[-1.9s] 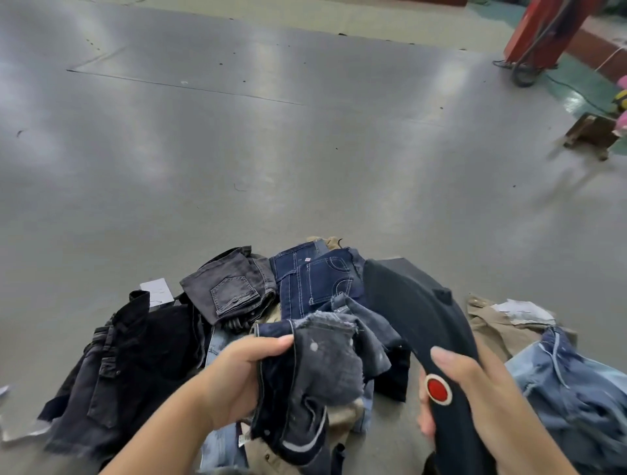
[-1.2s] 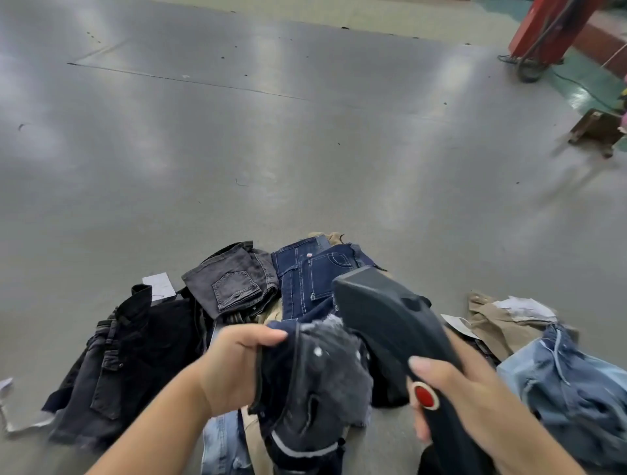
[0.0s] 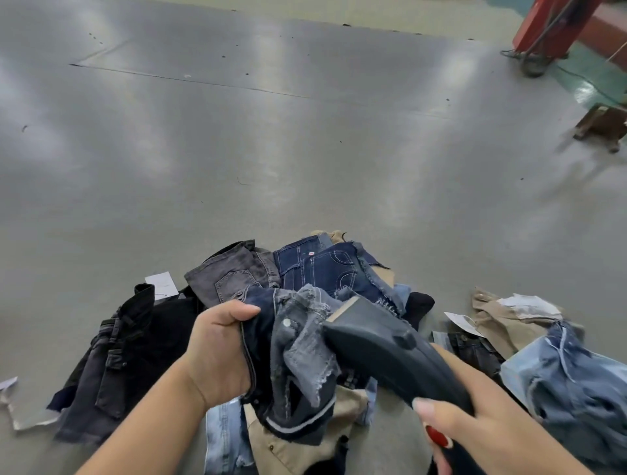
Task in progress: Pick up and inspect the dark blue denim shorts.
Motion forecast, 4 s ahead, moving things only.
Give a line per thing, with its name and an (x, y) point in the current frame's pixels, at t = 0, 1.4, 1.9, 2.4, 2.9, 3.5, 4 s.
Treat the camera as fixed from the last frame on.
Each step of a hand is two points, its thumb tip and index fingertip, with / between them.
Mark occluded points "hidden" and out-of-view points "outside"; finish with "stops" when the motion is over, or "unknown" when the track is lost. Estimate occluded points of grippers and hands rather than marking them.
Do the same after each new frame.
dark handheld thread trimmer with hose: (407, 367) (396, 354) (455, 337) (396, 353) (501, 312) (452, 347) hidden
inside-out dark blue denim shorts: (292, 357) (325, 399) (297, 340) (314, 350) (331, 363) (310, 351) (296, 354)
left hand: (264, 328)/(307, 318) (306, 380)/(344, 378) (260, 310)/(300, 293) (292, 342)/(335, 330) (277, 347)/(318, 331) (290, 301)/(313, 303) (254, 295)/(295, 287)
right hand: (422, 408)/(397, 331) (398, 379)/(377, 334) (440, 354)/(430, 332) (393, 388)/(374, 334) (482, 315)/(464, 348) (435, 369)/(430, 350) unknown

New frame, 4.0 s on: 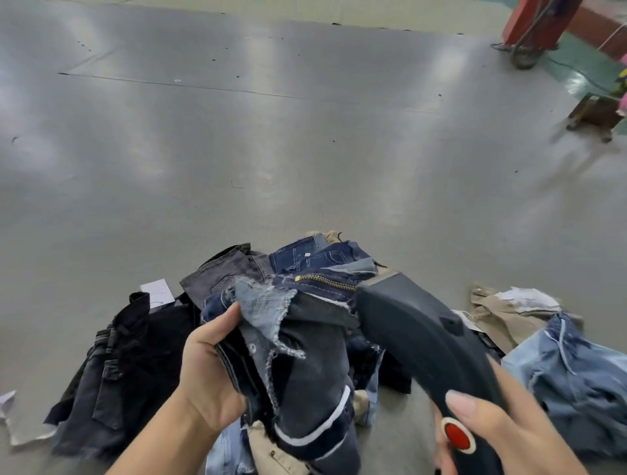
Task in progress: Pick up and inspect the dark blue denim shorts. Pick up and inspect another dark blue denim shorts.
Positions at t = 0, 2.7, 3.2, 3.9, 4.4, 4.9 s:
inside-out dark blue denim shorts: (294, 357) (541, 376) stops
dark blue denim shorts with white stitching: (333, 259) hidden hidden (303, 334) (270, 347) (281, 359)

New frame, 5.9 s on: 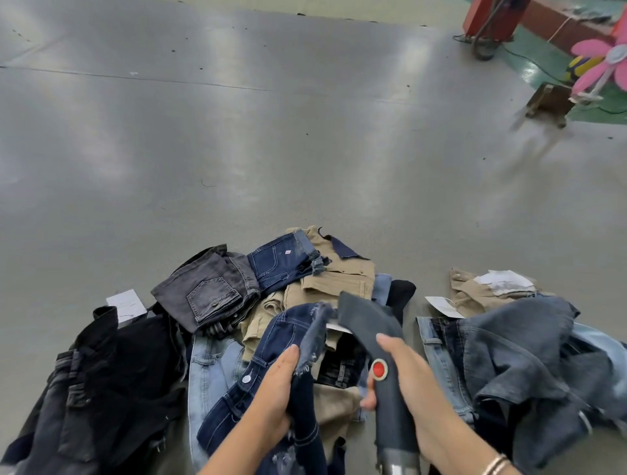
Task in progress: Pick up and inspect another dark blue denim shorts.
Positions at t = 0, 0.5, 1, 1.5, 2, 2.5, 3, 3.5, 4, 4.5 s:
dark handheld thread trimmer with hose: (382, 348) (341, 395) (447, 307) (402, 336) (382, 349) (384, 346) (355, 380) (339, 420) (354, 372) (383, 332)
dark blue denim shorts with white stitching: (274, 387) (271, 393) (280, 392) (262, 376) (272, 380) (264, 370) (260, 369) (258, 359) stops
left hand: (300, 348)/(315, 358) (298, 343)/(304, 350) (273, 342)/(286, 337) (265, 279)/(269, 273) (299, 374)/(301, 373) (271, 407)/(273, 399) (247, 388)/(250, 365) (256, 358)/(265, 355) (282, 372)/(286, 355) (289, 377)/(299, 363)
right hand: (369, 338)/(362, 354) (330, 396)/(324, 390) (434, 300)/(426, 324) (386, 330)/(379, 341) (367, 345)/(364, 351) (369, 345)/(363, 349) (340, 382)/(338, 380) (329, 427)/(320, 409) (340, 377)/(336, 384) (368, 340)/(365, 350)

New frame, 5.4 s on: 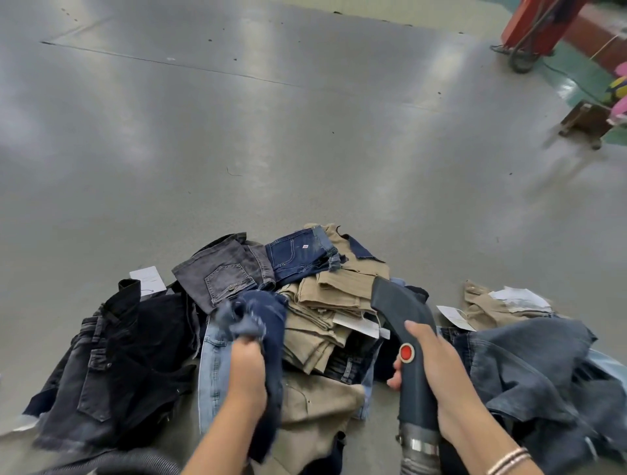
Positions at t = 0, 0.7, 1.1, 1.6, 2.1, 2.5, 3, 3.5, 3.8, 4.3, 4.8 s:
dark handheld thread trimmer with hose: (411, 325) (481, 317) (436, 315) (434, 315) (449, 322) (365, 381) (389, 367) (446, 303) (421, 306) (429, 293) (410, 293)
dark blue denim shorts with white stitching: (260, 343) (321, 318) (322, 297) (369, 265) (402, 302) (344, 319) (352, 384) (375, 340) (361, 330) (374, 350) (362, 391)
left hand: (258, 335)/(272, 322) (238, 333)/(231, 323) (320, 332)/(308, 310) (291, 275)/(307, 285) (272, 246)/(317, 247) (260, 257)/(332, 269) (264, 257)/(351, 279) (317, 304)/(345, 283) (308, 292)/(340, 271) (255, 298)/(247, 247) (366, 383)/(374, 341)
right hand: (397, 324)/(394, 338) (466, 318)/(454, 325) (421, 315)/(417, 315) (421, 316)/(416, 312) (420, 343)/(432, 313) (367, 427)/(341, 364) (398, 425)/(367, 351) (397, 324)/(423, 298) (367, 334)/(404, 288) (401, 329)/(405, 322) (397, 354)/(388, 335)

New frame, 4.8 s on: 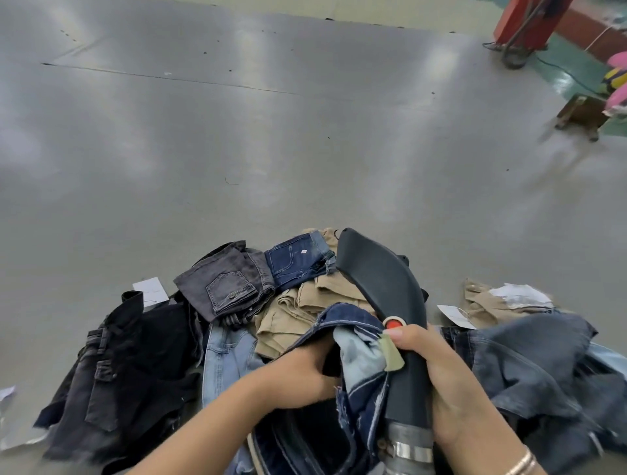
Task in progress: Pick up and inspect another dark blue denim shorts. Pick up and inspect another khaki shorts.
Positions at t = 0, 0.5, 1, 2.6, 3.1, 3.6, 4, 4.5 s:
dark handheld thread trimmer with hose: (392, 296) (450, 285) (418, 325) hidden (377, 341) (385, 325) (408, 317) (398, 322)
dark blue denim shorts with white stitching: (328, 392) (343, 390) (296, 356) hidden (486, 352) stops
khaki shorts with navy patch: (309, 406) (309, 406) (309, 406) (309, 406) (308, 395) (301, 373) (314, 320) (312, 313)
left hand: (358, 384)/(366, 344) (327, 384)/(343, 368) (285, 303)/(309, 298) unknown
right hand: (379, 355)/(374, 338) (418, 309)/(420, 302) (398, 372)/(400, 354) unknown

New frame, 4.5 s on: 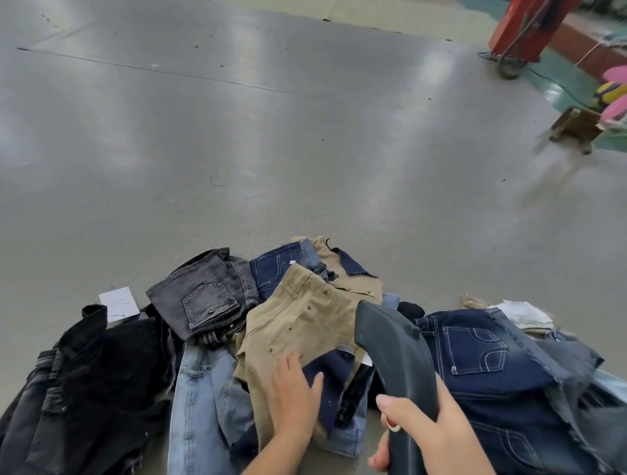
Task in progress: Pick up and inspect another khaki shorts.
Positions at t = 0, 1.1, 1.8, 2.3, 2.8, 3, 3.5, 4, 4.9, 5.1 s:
dark handheld thread trimmer with hose: (404, 370) hidden hidden (386, 383) (370, 379) (424, 353) (380, 412) (337, 444) (418, 387) (492, 355)
khaki shorts with navy patch: (299, 348) (242, 434) (215, 461) hidden hidden hidden (155, 407) hidden hidden hidden
left hand: (320, 369)/(291, 346) (232, 295)/(220, 287) (230, 298)/(232, 294) (248, 314)/(254, 312) (272, 327)/(279, 324) (261, 328)/(272, 346) (215, 290)/(229, 291) (278, 328)/(272, 305) (280, 333)/(270, 307) (286, 339)/(286, 319)

